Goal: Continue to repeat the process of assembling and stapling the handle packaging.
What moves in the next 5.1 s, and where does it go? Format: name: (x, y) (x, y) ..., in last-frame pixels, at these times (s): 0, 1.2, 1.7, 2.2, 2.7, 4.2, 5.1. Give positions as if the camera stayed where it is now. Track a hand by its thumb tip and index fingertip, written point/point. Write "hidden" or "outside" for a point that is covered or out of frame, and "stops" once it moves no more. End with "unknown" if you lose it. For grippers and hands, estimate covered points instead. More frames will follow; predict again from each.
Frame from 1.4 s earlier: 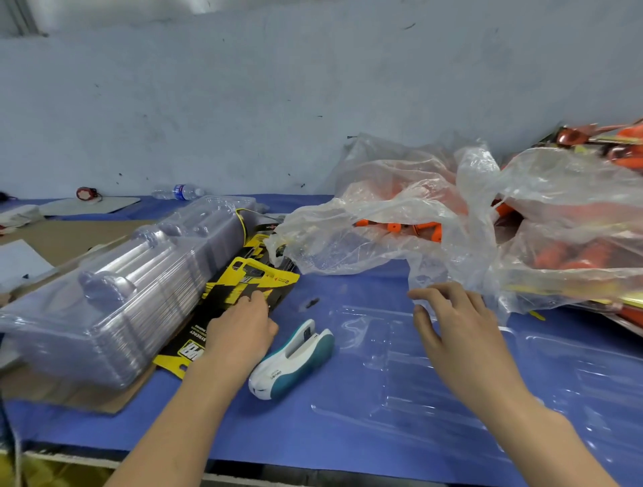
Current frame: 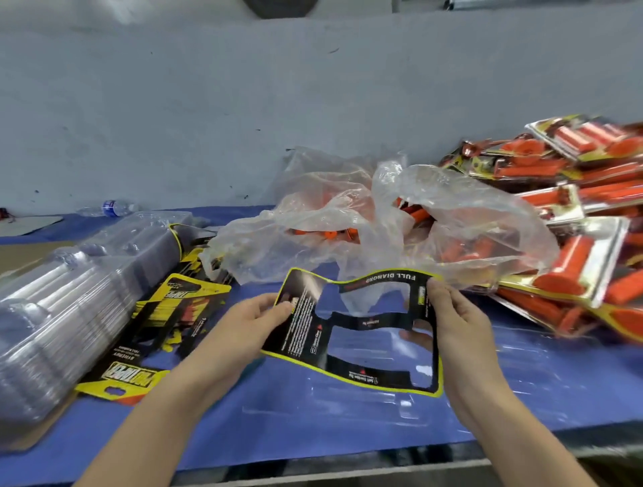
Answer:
black and yellow backing card: (354, 329) (346, 367) (345, 366) (343, 364) (346, 363) (349, 366) (337, 373)
left hand: (293, 305)/(303, 305) (285, 351)/(282, 334) (270, 343)/(278, 338) (235, 380)/(266, 399) (280, 362)/(299, 360) (352, 354)/(357, 327) (316, 241)/(321, 236)
right hand: (433, 280)/(408, 286) (411, 327)/(402, 334) (412, 327)/(402, 323) (412, 327)/(403, 322) (415, 329)/(402, 326) (423, 325)/(407, 317) (421, 247)/(406, 239)

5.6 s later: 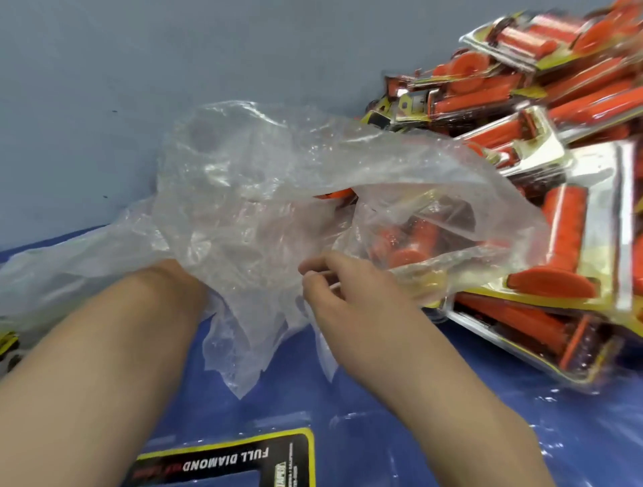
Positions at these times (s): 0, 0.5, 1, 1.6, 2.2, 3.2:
right hand: (312, 269)/(291, 270) (278, 270)/(252, 270) outside unknown

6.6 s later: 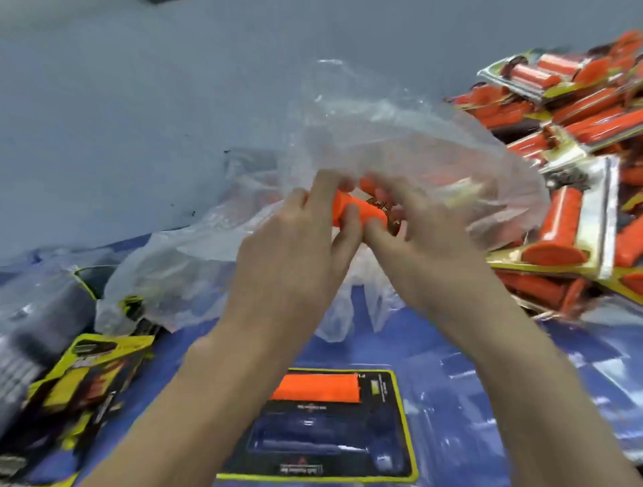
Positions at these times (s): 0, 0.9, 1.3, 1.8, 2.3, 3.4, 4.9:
black and yellow backing card: (320, 422) (320, 422) (320, 422) (320, 422) (320, 422) (320, 422) (259, 400)
clear plastic clamshell pack: (417, 417) (417, 417) (417, 417) (417, 417) (417, 417) (417, 417) (265, 396)
orange handlebar grip: (313, 388) (313, 388) (313, 388) (313, 388) (313, 388) (313, 388) (281, 375)
orange handlebar grip: (360, 209) (263, 281) (267, 268) (305, 330) (327, 341) (322, 457) (307, 416)
left hand: (356, 199)/(349, 176) (175, 290)/(194, 303) (232, 293)/(188, 241) (294, 355)/(294, 317) (297, 376)/(312, 325) (225, 384)/(235, 360) (288, 476)/(296, 447)
right hand: (363, 210)/(353, 166) (263, 298)/(270, 261) (269, 337)/(283, 310) (362, 331)/(328, 307) (368, 338)/(344, 335) (473, 389)/(449, 380) (342, 477)/(304, 442)

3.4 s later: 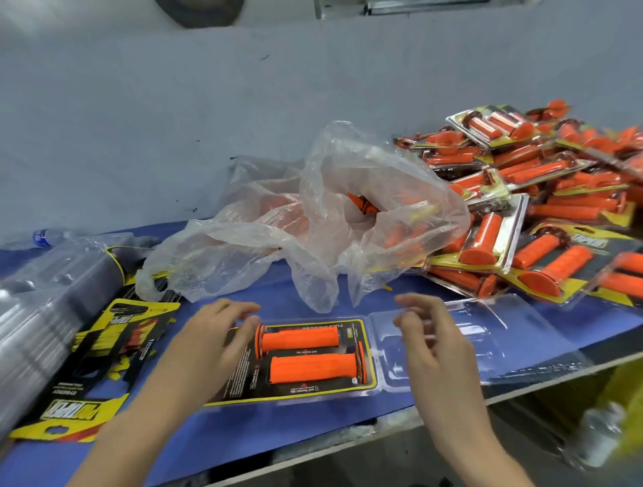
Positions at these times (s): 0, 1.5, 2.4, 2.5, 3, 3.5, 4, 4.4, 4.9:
black and yellow backing card: (296, 359) (269, 341) (291, 337) (291, 340) (283, 342) (281, 342) (285, 342) (285, 349) (293, 347)
clear plastic clamshell pack: (380, 351) (273, 341) (293, 337) (293, 340) (286, 342) (283, 341) (288, 342) (289, 349) (296, 346)
orange handlebar grip: (297, 338) (286, 326) (304, 325) (305, 328) (297, 330) (296, 331) (300, 329) (299, 333) (305, 329)
orange handlebar grip: (316, 367) (306, 347) (290, 352) (287, 353) (272, 357) (270, 354) (276, 357) (283, 363) (315, 356)
left hand: (257, 318)/(260, 308) (291, 386)/(298, 365) (293, 378)/(292, 387) (284, 379)/(284, 389) (284, 395)/(287, 396) (290, 394)/(284, 396) (294, 401)/(268, 408) (302, 404)/(298, 409) (298, 374)/(297, 376)
right hand: (406, 313)/(394, 306) (328, 382)/(306, 355) (323, 372)/(324, 379) (320, 383)/(324, 376) (313, 378)/(312, 384) (302, 382)/(304, 387) (310, 381)/(312, 387) (320, 397)/(316, 403) (348, 398)/(342, 375)

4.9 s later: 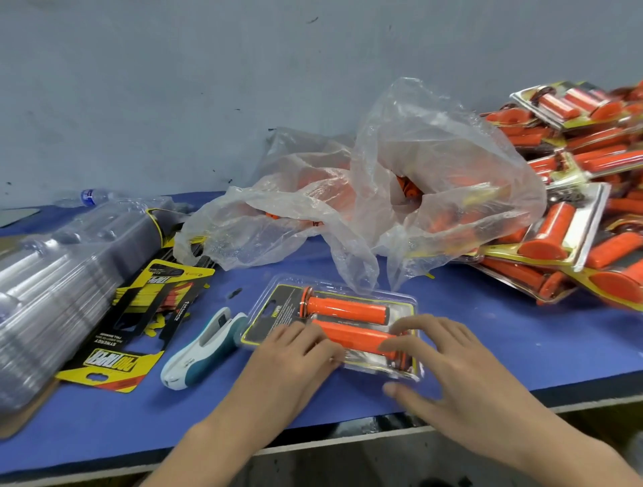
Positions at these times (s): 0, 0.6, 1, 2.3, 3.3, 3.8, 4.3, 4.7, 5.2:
black and yellow backing card: (332, 326) (349, 338) (341, 347) (345, 346) (354, 326) (363, 330) (343, 328) stops
clear plastic clamshell pack: (334, 326) (350, 338) (344, 346) (349, 346) (356, 323) (363, 330) (345, 325) (348, 324) (351, 326)
orange handlebar grip: (345, 309) (354, 316) (337, 319) (319, 342) (355, 339) (372, 340) (361, 325) (364, 320) (362, 312)
orange handlebar grip: (356, 338) (385, 338) (379, 333) (337, 315) (324, 315) (329, 330) (320, 334) (326, 333) (340, 345)
left hand: (337, 355)/(334, 357) (307, 380)/(308, 392) (298, 391)/(291, 403) (331, 387)/(324, 395) (312, 370)/(308, 378) (318, 383)/(319, 380) (313, 373)/(304, 373) (318, 380)/(298, 375) (349, 390)/(343, 394)
right hand: (392, 387)/(386, 362) (415, 385)/(398, 371) (394, 374)/(382, 373) (379, 398)/(371, 402) (391, 383)/(379, 358) (357, 392)/(352, 391) (335, 394)/(343, 393) (356, 386)/(359, 389) (390, 401)/(372, 394)

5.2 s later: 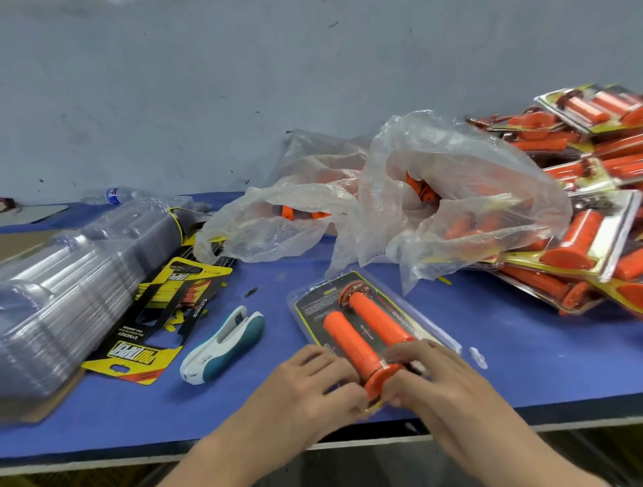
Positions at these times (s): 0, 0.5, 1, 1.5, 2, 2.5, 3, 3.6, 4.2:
black and yellow backing card: (362, 331) (371, 318) (369, 314) (372, 315) (373, 318) (372, 320) (374, 317) (380, 317) (370, 327)
clear plastic clamshell pack: (367, 330) (374, 318) (372, 314) (374, 315) (375, 318) (374, 320) (377, 318) (381, 317) (371, 327)
orange handlebar grip: (378, 316) (385, 302) (386, 302) (384, 302) (386, 305) (385, 306) (388, 304) (393, 303) (378, 313)
orange handlebar grip: (356, 348) (379, 332) (379, 329) (381, 330) (382, 333) (378, 333) (370, 327) (389, 331) (383, 339)
white and teal stapler: (222, 345) (222, 345) (235, 336) (336, 369) (341, 371) (347, 379) (347, 384) (265, 357) (220, 344)
left hand: (363, 394)/(357, 398) (369, 352)/(365, 353) (262, 337)/(238, 322) (357, 327)/(365, 371) (368, 331)/(370, 371) (374, 335)/(375, 380) (375, 338)/(372, 386) (296, 319)/(266, 363) (322, 370)/(332, 340)
right hand: (404, 408)/(387, 400) (397, 383)/(390, 366) (402, 375)/(385, 355) (397, 374)/(383, 360) (397, 375)/(381, 362) (394, 378)/(394, 372) (385, 380)/(378, 335) (401, 366)/(390, 353) (407, 364)/(411, 370)

